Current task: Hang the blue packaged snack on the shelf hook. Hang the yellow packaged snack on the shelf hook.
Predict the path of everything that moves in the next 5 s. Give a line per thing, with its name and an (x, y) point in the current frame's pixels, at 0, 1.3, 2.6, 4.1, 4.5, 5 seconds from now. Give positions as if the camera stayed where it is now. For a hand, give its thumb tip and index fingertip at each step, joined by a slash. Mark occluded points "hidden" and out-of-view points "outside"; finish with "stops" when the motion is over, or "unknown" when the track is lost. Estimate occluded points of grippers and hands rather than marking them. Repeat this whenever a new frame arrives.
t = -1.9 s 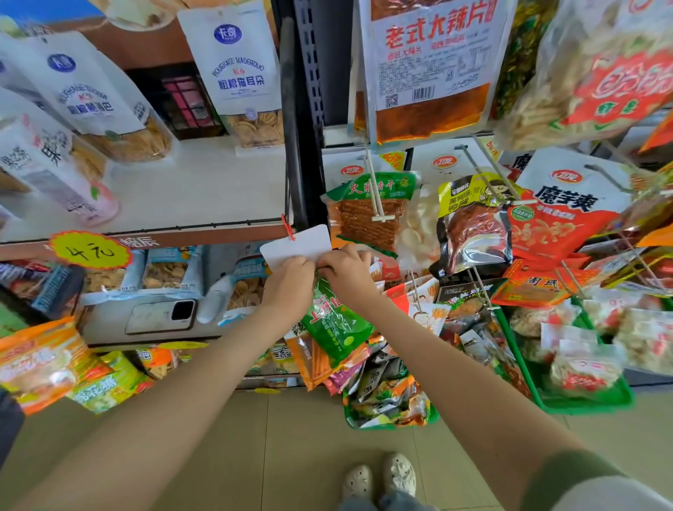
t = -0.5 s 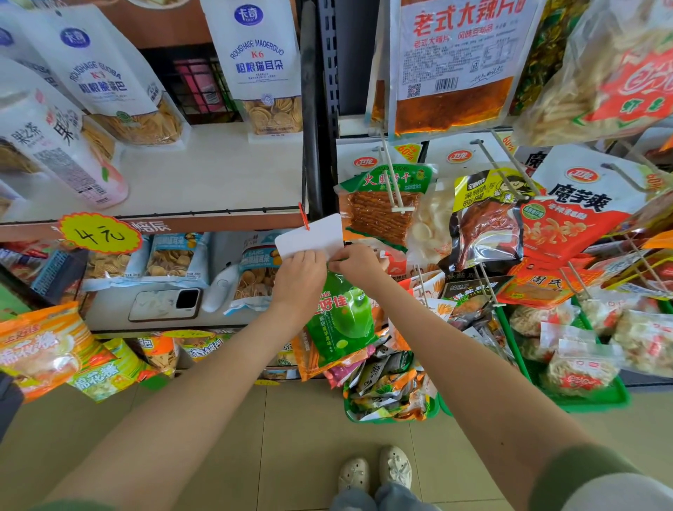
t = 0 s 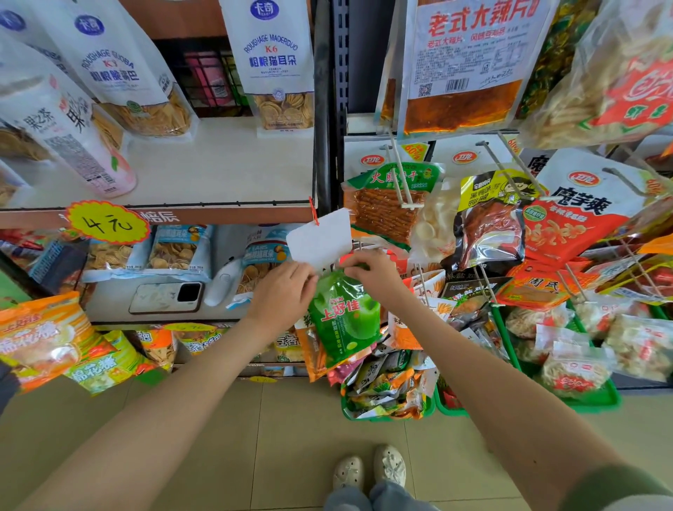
green Oishi candy bag: (345, 317) (392, 326) (358, 321) (355, 329) (348, 333) (353, 319)
orange and white spicy strip packet: (311, 350) (316, 361) (292, 350) (297, 346) (299, 341) (343, 344)
left hand: (315, 276)/(308, 282) (330, 309)/(330, 325) (349, 291)/(339, 300) (345, 309)/(328, 320) (326, 291)/(304, 310) (397, 244)/(386, 281)
right hand: (349, 270)/(341, 271) (387, 289)/(384, 295) (344, 282)/(341, 282) (349, 284)/(346, 285) (336, 296)/(343, 264) (414, 293)/(405, 281)

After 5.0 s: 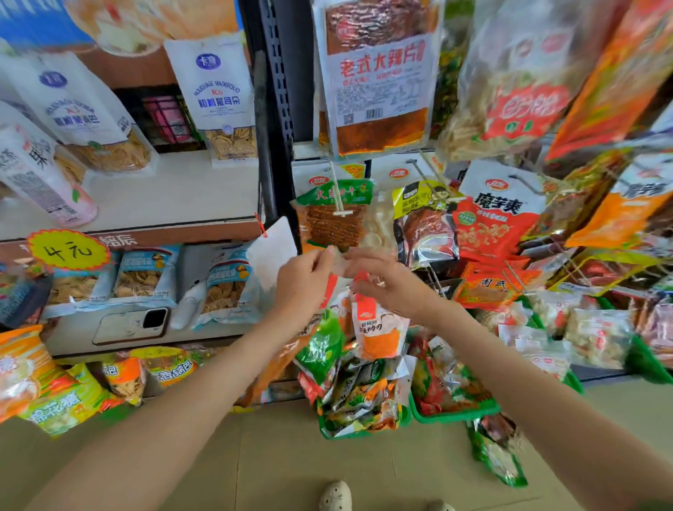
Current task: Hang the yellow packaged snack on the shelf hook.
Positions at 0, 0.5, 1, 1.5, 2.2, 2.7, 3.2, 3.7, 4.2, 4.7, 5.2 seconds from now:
orange and white spicy strip packet: (294, 342) (479, 367) (422, 333) (371, 340) (349, 331) (339, 333) (338, 335) (340, 329) (332, 324) (334, 318) (375, 301)
left hand: (331, 245)/(324, 278) (443, 236)/(424, 274) (391, 311)/(378, 309) (341, 327)/(337, 301) (339, 322)/(323, 297) (326, 329)/(315, 311) (326, 345)/(325, 316) (321, 351)/(320, 328) (326, 343)/(325, 311) (329, 327)/(321, 301) (369, 283)/(360, 282)
right hand: (350, 287)/(343, 278) (480, 278)/(477, 283) (452, 321)/(454, 330) (384, 323)/(381, 327) (381, 350)/(365, 336) (343, 328)/(340, 324) (335, 313)/(332, 319) (352, 318)/(353, 321) (334, 309)/(332, 312) (334, 299)/(332, 299) (372, 280)/(363, 276)

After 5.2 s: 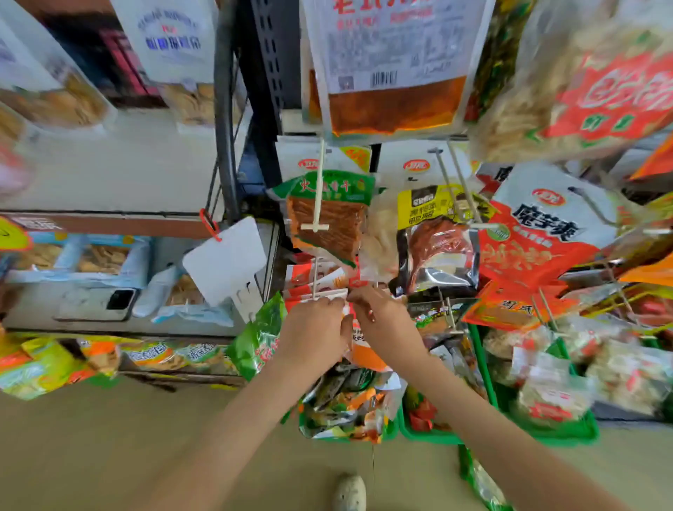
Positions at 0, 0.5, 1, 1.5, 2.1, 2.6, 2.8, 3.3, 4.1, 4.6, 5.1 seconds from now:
green-topped dried tofu packet: (328, 215) (349, 219) (331, 218) (319, 283) (644, 417) outside outside outside outside outside outside
left hand: (352, 308)/(343, 301) (321, 196)/(337, 152) (294, 179)/(333, 140) (310, 214)/(335, 175) outside outside outside outside outside outside outside
right hand: (358, 302)/(349, 294) (383, 205)/(384, 145) (345, 201)/(345, 192) (347, 229)/(339, 227) outside outside outside outside outside outside outside

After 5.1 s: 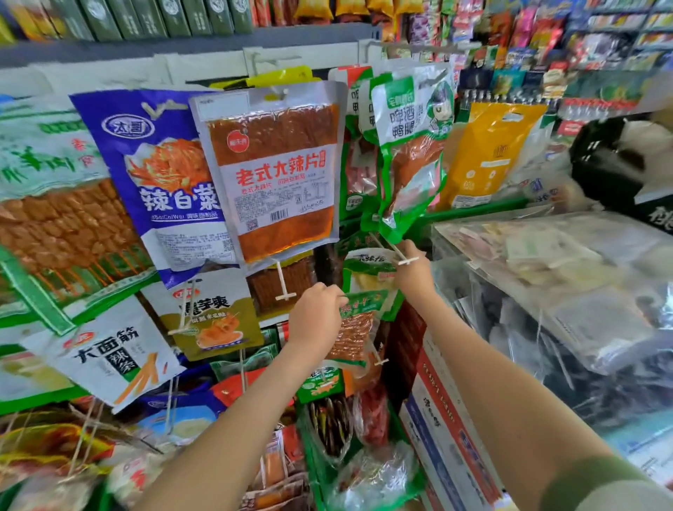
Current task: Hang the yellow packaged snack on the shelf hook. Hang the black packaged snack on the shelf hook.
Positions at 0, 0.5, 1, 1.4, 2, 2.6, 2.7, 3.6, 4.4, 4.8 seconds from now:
green-topped dried tofu packet: (352, 332) (334, 353) (352, 384) (354, 366) (368, 332) (386, 313) (381, 308) (386, 303) (362, 282) (380, 276)
green and white bamboo shoot packet: (370, 276) (387, 313) (366, 323) (367, 317) (377, 286) (347, 348) (340, 340) (345, 337) (308, 379) (248, 394)
left hand: (340, 290)/(340, 296) (318, 310)/(323, 316) (346, 330)/(350, 328) (345, 316)/(349, 317) (360, 296)/(351, 303) (381, 269)/(365, 259) (378, 266)/(364, 254) (374, 260)/(358, 266) (319, 304)/(306, 318) (258, 324)/(252, 298)
right hand: (401, 259)/(397, 254) (404, 273)/(404, 280) (355, 307)/(359, 310) (358, 327)/(367, 313) (382, 293)/(386, 294) (411, 271)/(399, 276) (409, 269)/(398, 275) (402, 257)/(424, 237) (358, 288)/(370, 255) (317, 302)/(325, 277)

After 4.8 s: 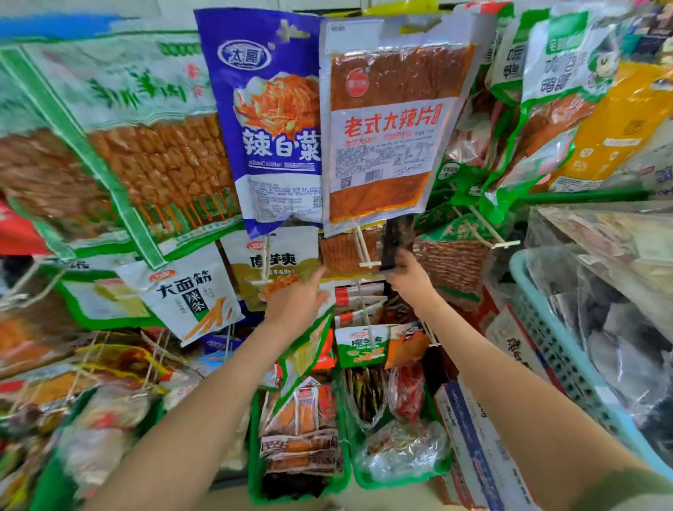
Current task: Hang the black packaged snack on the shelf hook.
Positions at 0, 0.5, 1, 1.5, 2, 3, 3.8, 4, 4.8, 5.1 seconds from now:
green and white bamboo shoot packet: (305, 353) (310, 335) (312, 319) (313, 332) (305, 345) (228, 345) (212, 375) (209, 403) (177, 432) (85, 410)
yellow-topped spicy stick packet: (352, 251) (352, 253) (355, 258) (365, 273) (362, 269) (366, 260) stops
olive-yellow and white konjac packet: (273, 266) (273, 266) (273, 266) (273, 266) (273, 266) (263, 271) (267, 322) (284, 349) (232, 394) (158, 365)
left hand: (328, 287)/(323, 260) (329, 275)/(321, 247) (325, 279)/(312, 281) (324, 288)/(320, 288) (298, 304)/(303, 305) (217, 302)/(213, 312) (204, 324)/(207, 331) (208, 342)/(210, 348) (145, 374)/(166, 364) (80, 351)/(99, 352)
right hand: (386, 274)/(395, 249) (374, 257)/(386, 232) (360, 254)/(359, 245) (385, 261)/(388, 256) (396, 262)/(402, 259) (282, 255)/(284, 220) (284, 277)/(269, 273) (295, 303)/(285, 304) (211, 343)/(201, 328) (179, 298)/(196, 259)

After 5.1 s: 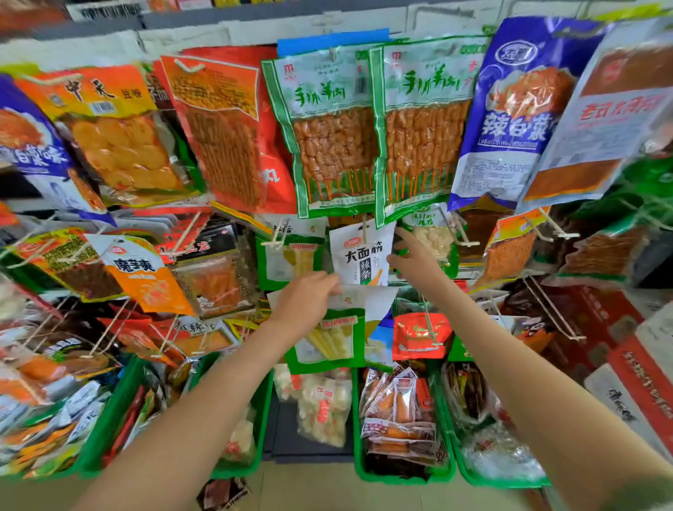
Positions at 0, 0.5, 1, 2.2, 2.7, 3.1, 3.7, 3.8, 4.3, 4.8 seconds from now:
green and white bamboo shoot packet: (324, 333) (318, 318) (325, 319) (287, 446) (266, 505) (277, 494) (279, 382) (292, 366) (279, 299) (261, 303)
olive-yellow and white konjac packet: (376, 306) (358, 296) (368, 306) (312, 448) (302, 500) (308, 470) (288, 447) stops
white gluten strip packet: (362, 254) (356, 254) (363, 264) (328, 452) (310, 499) (317, 453) hidden hidden hidden hidden
left hand: (322, 286)/(331, 290) (300, 287)/(314, 287) (310, 289)/(322, 292) (259, 454)/(269, 453) outside/(260, 510) (270, 493)/(279, 488) (279, 358)/(286, 347) (283, 342)/(290, 337) (273, 263)/(282, 266) (258, 260)/(261, 262)
right hand: (386, 255)/(394, 226) (376, 239)/(391, 252) (381, 254)/(379, 256) (322, 442)/(321, 440) (321, 490)/(314, 486) (325, 458)/(322, 446) (284, 359)/(284, 356) (291, 342)/(291, 340) (315, 245)/(328, 238) (311, 244)/(307, 246)

